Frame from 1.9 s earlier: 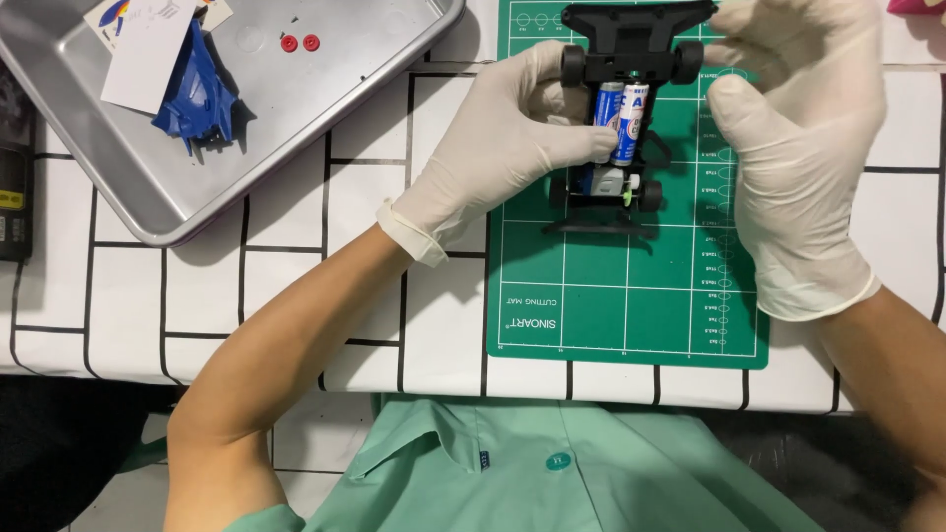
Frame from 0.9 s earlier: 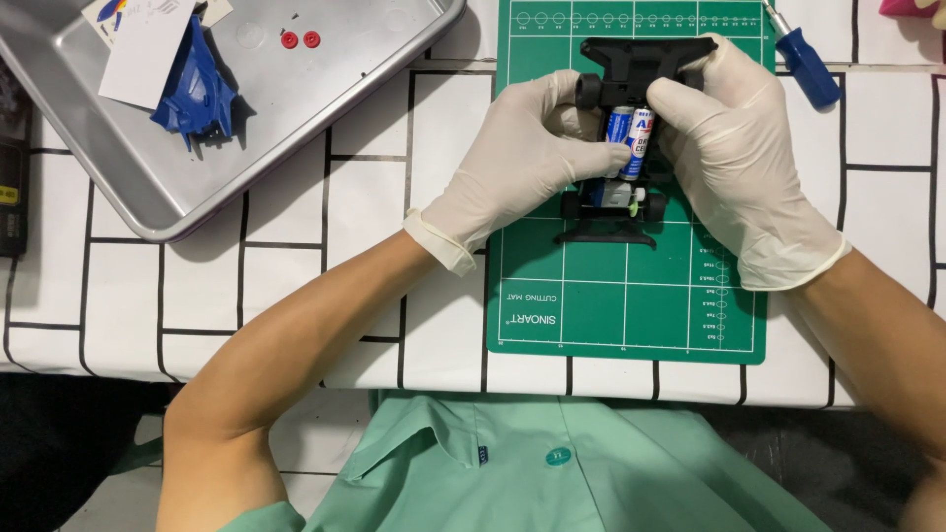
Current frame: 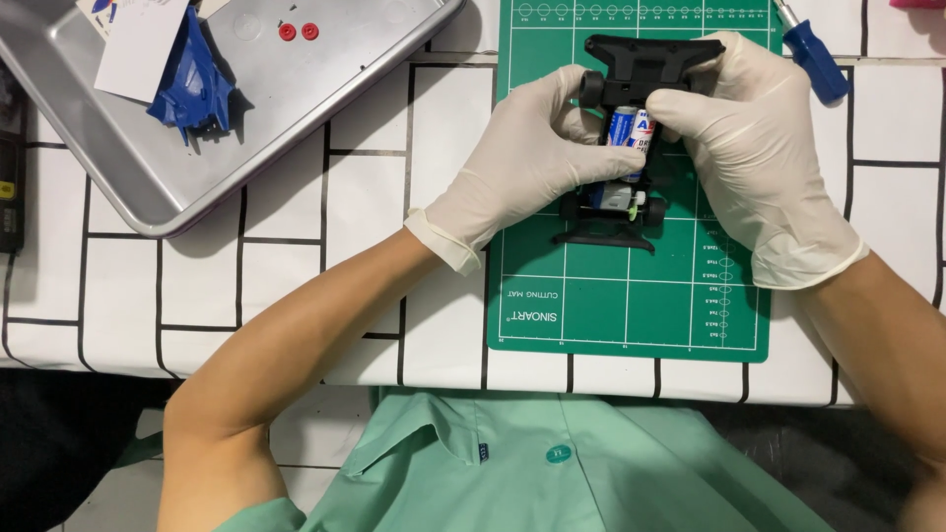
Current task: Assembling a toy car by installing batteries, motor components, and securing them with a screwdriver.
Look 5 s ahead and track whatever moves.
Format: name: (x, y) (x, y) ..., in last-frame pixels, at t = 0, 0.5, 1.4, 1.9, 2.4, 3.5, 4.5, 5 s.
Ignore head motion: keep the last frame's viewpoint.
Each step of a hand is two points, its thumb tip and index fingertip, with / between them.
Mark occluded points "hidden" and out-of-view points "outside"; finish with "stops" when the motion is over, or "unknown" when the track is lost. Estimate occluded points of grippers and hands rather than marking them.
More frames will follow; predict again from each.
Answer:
right hand: (647, 103)/(657, 67) (638, 108)/(667, 87) (635, 105)/(667, 88) (636, 106)/(654, 67) (632, 102)/(657, 81) (634, 102)/(651, 67) (629, 99)/(650, 78) (629, 99)/(646, 64)

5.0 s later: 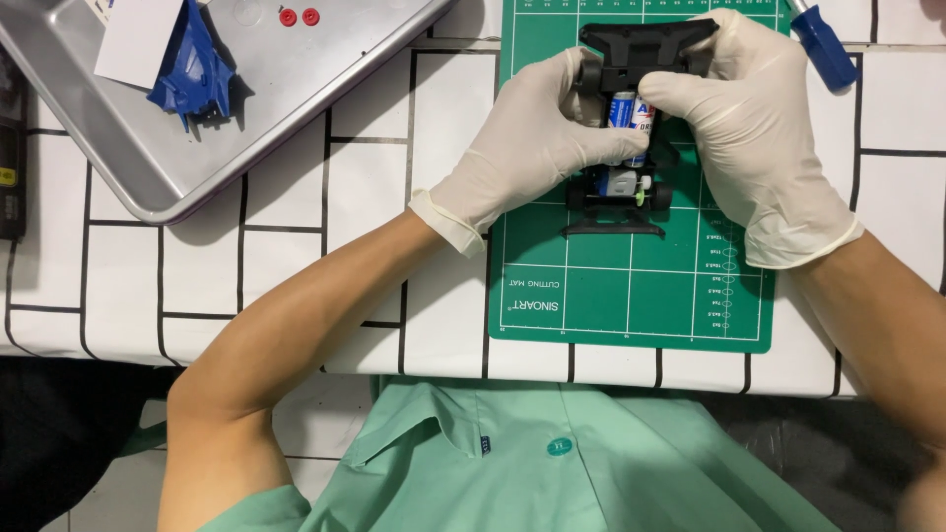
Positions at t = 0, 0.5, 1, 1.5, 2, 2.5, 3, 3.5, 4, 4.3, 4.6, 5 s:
black toy car chassis: (628, 130) (629, 126) (627, 126) (618, 124) (618, 124) (617, 129) (617, 157) stops
blue and white AA battery: (640, 130) (639, 126) (638, 125) (629, 121) (628, 121) (629, 122) (629, 135) (637, 140) (645, 112) (627, 80) outside outside
left hand: (644, 144)/(627, 91) (644, 144)/(634, 80) (642, 115)/(637, 72) (616, 94)/(626, 61) (613, 98)/(618, 63) (611, 103)/(585, 42) (609, 105)/(566, 40) (630, 146)/(633, 61) (638, 142)/(640, 91) (610, 106)/(634, 78) outside outside
right hand: (634, 84)/(652, 48) (643, 83)/(658, 48) (738, 35)/outside (635, 111)/(645, 53) (633, 124)/(631, 51) (644, 116)/(627, 42) (635, 115)/(631, 53) (647, 108)/(651, 54) (665, 79)/(684, 30) (691, 75)/(690, 30) (680, 84)/(668, 57) (645, 115)/(637, 76)

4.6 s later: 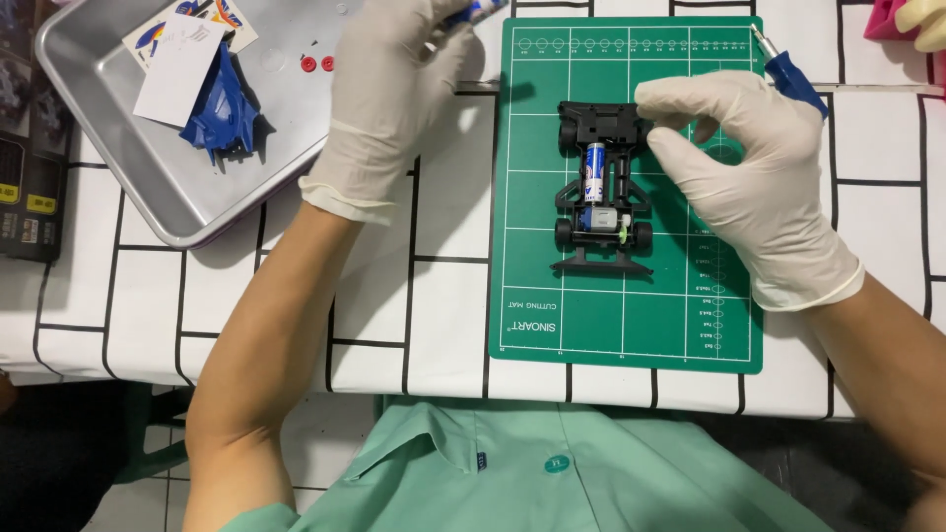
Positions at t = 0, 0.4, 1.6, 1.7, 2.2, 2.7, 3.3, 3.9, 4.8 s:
blue and white AA battery: (473, 12) (411, 15) (413, 58) (412, 58) (419, 51) (420, 49) (417, 49) stops
left hand: (464, 28)/outside (405, 40)/(409, 4) (406, 52)/(411, 47) (403, 43)/(414, 43) (400, 40)/(411, 42) (402, 33)/(405, 31) (478, 18)/outside (595, 202)/(600, 117) (591, 192)/(601, 132)
right hand: (658, 121)/(645, 98) (629, 149)/(618, 115) (597, 198)/(584, 132) (598, 206)/(581, 134) (599, 212)/(579, 136) (600, 212)/(578, 136) (605, 211)/(573, 128) (601, 210)/(580, 127) (619, 143)/(621, 98)

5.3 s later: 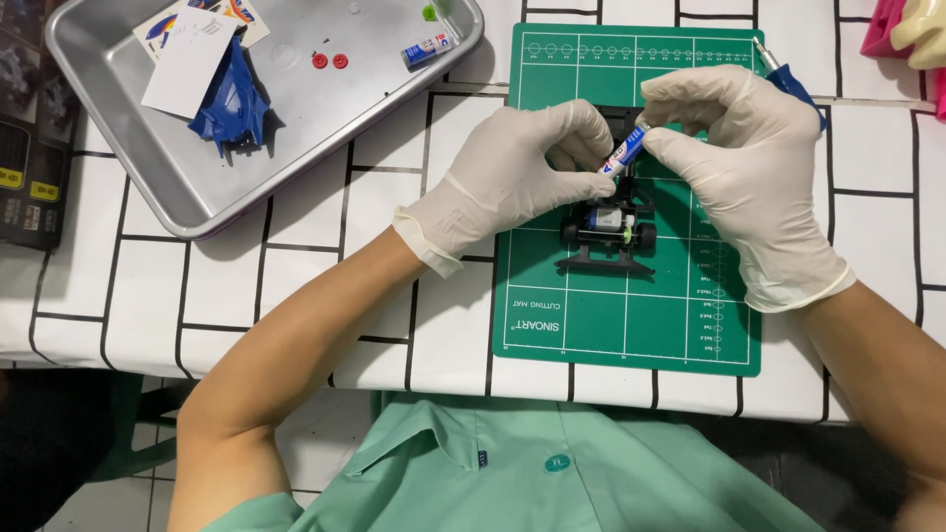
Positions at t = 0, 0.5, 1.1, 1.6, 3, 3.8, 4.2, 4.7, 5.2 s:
blue and white AA battery: (624, 152) (617, 137) outside (424, 27) (434, 41) stops
left hand: (609, 193)/(600, 159) (594, 149)/(602, 130) (392, 8)/outside (406, 33)/(402, 23) (426, 64)/(416, 48) (411, 49)/(411, 42) (403, 48)/(409, 44) (371, 29)/(383, 30) (280, 14)/outside
right hand: (641, 129)/(653, 88) (640, 135)/(654, 87) (684, 116)/(715, 21) (676, 129)/(723, 17) (669, 126)/(712, 11) (673, 117)/(654, 88) (673, 115)/(651, 101) (670, 115)/(651, 102) (683, 111)/(652, 88)

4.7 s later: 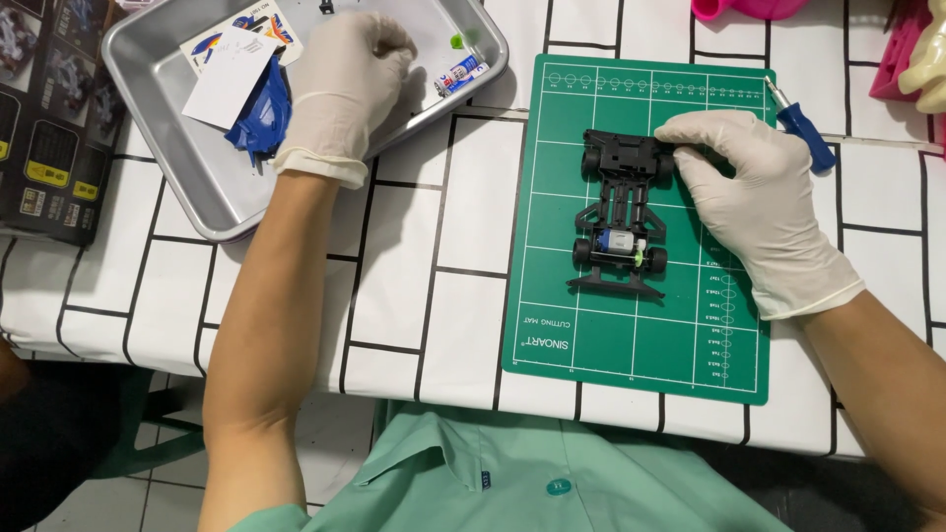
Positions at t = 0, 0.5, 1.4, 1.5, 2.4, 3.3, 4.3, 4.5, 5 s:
small black plastic clip: (327, 4) (334, 9) (346, 17) (360, 22) (554, 97) (619, 167) (618, 187) stops
left hand: (402, 54)/(413, 55) (318, 37)/(335, 19) (324, 25)/(352, 11) (331, 11)/(355, 0) (534, 93)/(552, 75) (593, 170)/(618, 150) (593, 216)/(625, 151) (594, 214)/(624, 159) (591, 208)/(611, 180)
right hand: (684, 146)/(666, 133) (696, 143)/(667, 120) (694, 145)/(671, 117) (695, 141)/(671, 117) (698, 135)/(687, 122) (632, 168)/(645, 163) (643, 179)/(632, 188) stops

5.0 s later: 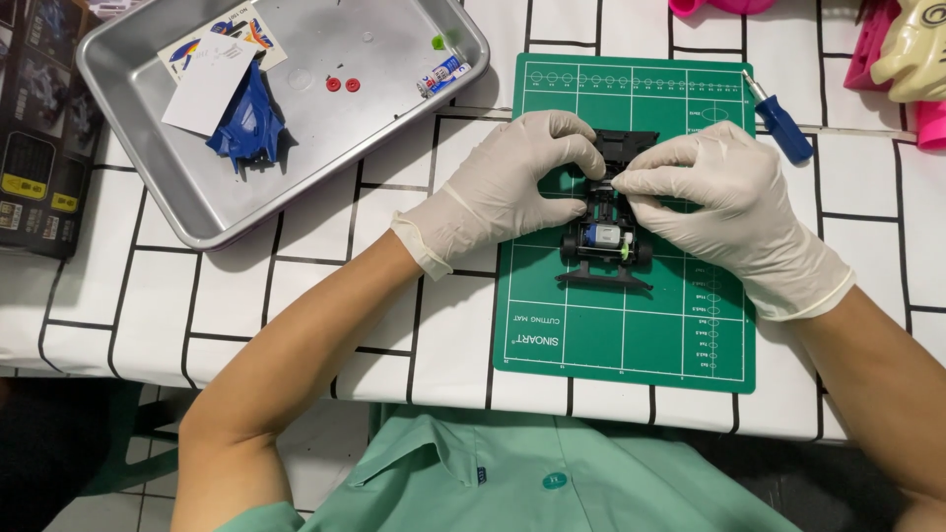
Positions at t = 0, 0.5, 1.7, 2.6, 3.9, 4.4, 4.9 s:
small black plastic clip: (602, 185) (602, 184) (602, 184) (611, 184) (620, 167) (611, 179) (614, 183)
right hand: (629, 179)/(620, 184) (623, 177)/(617, 182) (624, 177)/(616, 177) (629, 186)/(621, 176) (653, 159)/(637, 166) (625, 182)/(623, 177) (628, 183)/(618, 179)

